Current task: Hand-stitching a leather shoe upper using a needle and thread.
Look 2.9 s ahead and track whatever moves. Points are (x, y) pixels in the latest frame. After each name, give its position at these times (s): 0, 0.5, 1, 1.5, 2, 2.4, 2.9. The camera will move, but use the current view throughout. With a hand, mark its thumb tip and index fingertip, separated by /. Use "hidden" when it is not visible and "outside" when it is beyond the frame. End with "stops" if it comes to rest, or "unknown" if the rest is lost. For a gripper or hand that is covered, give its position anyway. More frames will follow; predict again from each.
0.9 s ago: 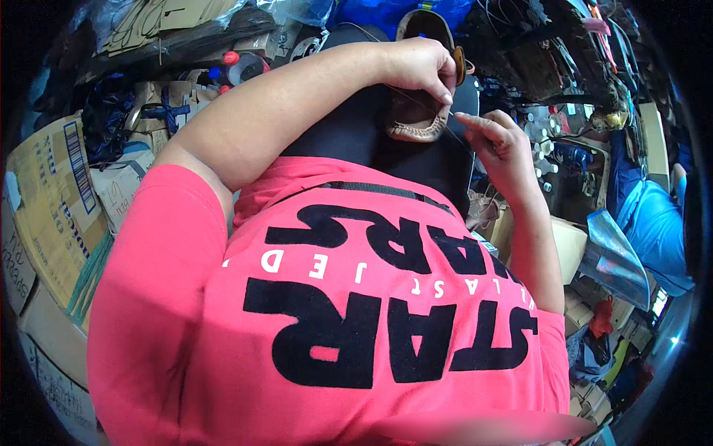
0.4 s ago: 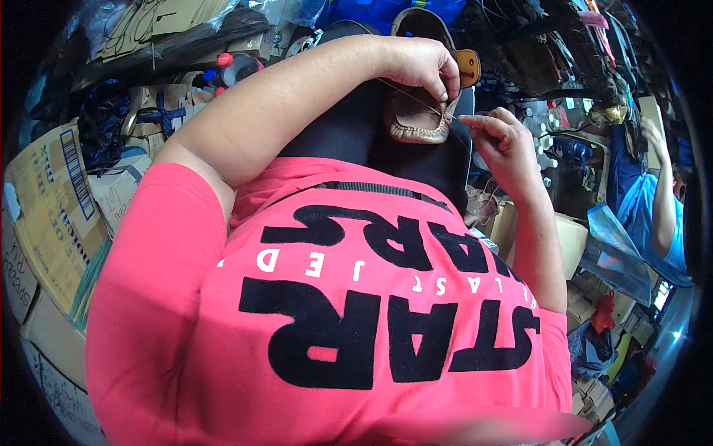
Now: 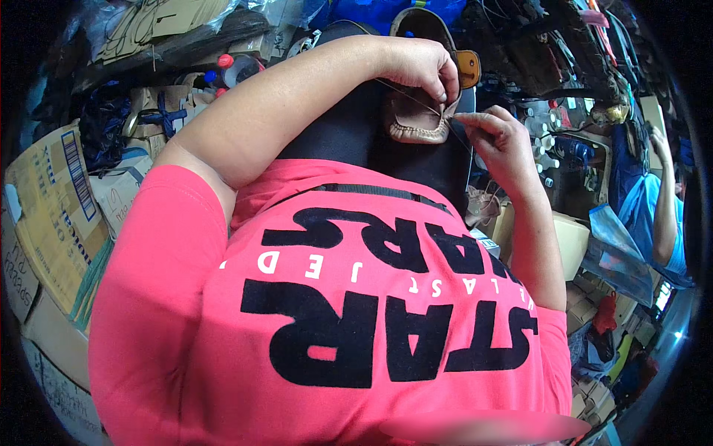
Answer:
tan stitching thread with needle: (441, 115) (435, 115) (431, 113) (418, 103) (427, 110) stops
left hand: (439, 101)/(446, 102) (434, 103)/(439, 104) (424, 106)/(435, 101) (379, 102)/(395, 99) (403, 102)/(415, 100) (408, 101)/(418, 99) (406, 109)/(411, 102)
right hand: (473, 134)/(461, 119) (468, 125)/(457, 115) (446, 122)/(442, 112) (454, 135)/(444, 118) (458, 119)/(444, 110) (457, 124)/(441, 108) (448, 125)/(440, 109)

